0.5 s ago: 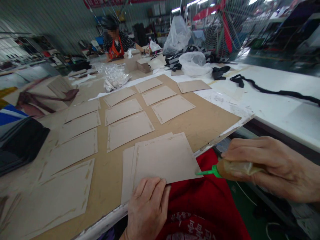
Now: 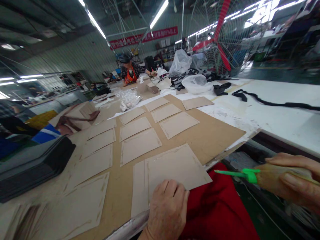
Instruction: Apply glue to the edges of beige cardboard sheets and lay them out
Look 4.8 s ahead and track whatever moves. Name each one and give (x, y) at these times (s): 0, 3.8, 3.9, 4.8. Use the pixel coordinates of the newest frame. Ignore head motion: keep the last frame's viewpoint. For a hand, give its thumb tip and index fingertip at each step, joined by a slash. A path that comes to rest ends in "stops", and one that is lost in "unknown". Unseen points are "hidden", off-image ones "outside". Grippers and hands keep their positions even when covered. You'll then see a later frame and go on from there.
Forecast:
glue bottle with green nozzle: (278, 180) hidden hidden (144, 200)
beige cardboard sheet: (176, 172) (212, 115) stops
beige cardboard sheet: (146, 180) (161, 179) (159, 179) (151, 177)
left hand: (184, 191)/(185, 197) (141, 217)/(145, 210) (139, 220)/(145, 216) (176, 209)/(178, 200)

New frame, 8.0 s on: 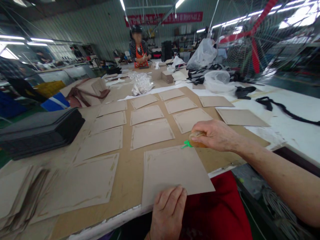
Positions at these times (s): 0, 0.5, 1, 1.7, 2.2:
glue bottle with green nozzle: (198, 139) (219, 147) (242, 179) (233, 165) (264, 197)
right hand: (193, 136)/(197, 138) (212, 145)/(214, 146) (232, 177)/(234, 180) (225, 165)/(227, 167) (257, 194)/(256, 201)

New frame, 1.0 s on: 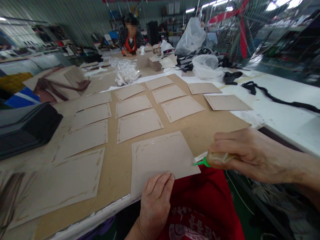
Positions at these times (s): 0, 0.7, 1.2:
glue bottle with green nozzle: (221, 159) (214, 147) (239, 172)
right hand: (212, 158)/(215, 161) (207, 148)/(210, 150) (233, 171)/(233, 176)

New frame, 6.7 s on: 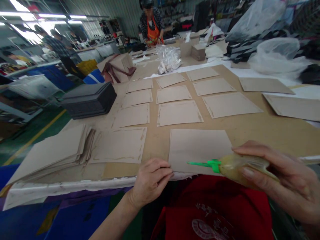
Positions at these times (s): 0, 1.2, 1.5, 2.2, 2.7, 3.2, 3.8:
glue bottle with green nozzle: hidden (192, 160) (192, 163) (190, 134) (202, 124) (222, 121) (245, 122)
beige cardboard sheet: (200, 148) (191, 146) (188, 144) (203, 155) (202, 152) (200, 152) (198, 151)
left hand: (171, 173)/(174, 172) (186, 181)/(189, 171) (186, 181)/(189, 172) (186, 180)/(188, 171) (185, 179)/(187, 170) (184, 177)/(186, 169) (183, 177)/(185, 169)

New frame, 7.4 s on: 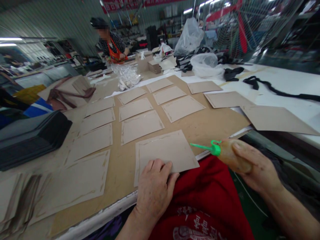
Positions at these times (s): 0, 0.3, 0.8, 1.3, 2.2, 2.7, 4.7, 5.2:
glue bottle with green nozzle: (234, 155) (229, 195) (224, 197) (223, 196) (217, 196) (218, 194) outside (285, 185)
beige cardboard sheet: (164, 155) (164, 154) (164, 154) (163, 154) (164, 154) (164, 153) (219, 122) (215, 124)
left hand: (174, 173)/(172, 168) (173, 173)/(171, 164) (172, 174)/(171, 164) (172, 174)/(171, 164) (173, 175)/(171, 164) (173, 174)/(171, 164) (233, 133)/(239, 126) (239, 145)/(235, 133)
right hand: (231, 150)/(219, 149) (227, 179)/(212, 169) (224, 185)/(210, 170) (224, 185)/(210, 170) (218, 187)/(207, 169) (220, 182)/(209, 168) outside/(312, 180) unknown

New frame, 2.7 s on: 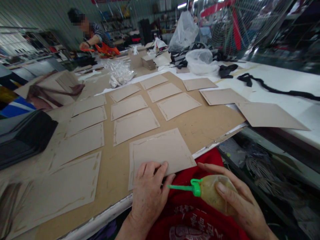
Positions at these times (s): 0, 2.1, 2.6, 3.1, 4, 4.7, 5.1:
glue bottle with green nozzle: (216, 194) (312, 202) (280, 181) (247, 158) (207, 123) (170, 139) (152, 164)
beige cardboard sheet: (159, 153) (215, 119) (210, 122) (210, 127) stops
left hand: (170, 175)/(167, 164) (230, 131)/(236, 124) (235, 143)/(231, 131) (142, 188)/(143, 182) (136, 195)/(136, 188) (147, 208)/(154, 203) (170, 197)/(168, 179)
right hand: (217, 182)/(206, 166) outside/(304, 175) unknown

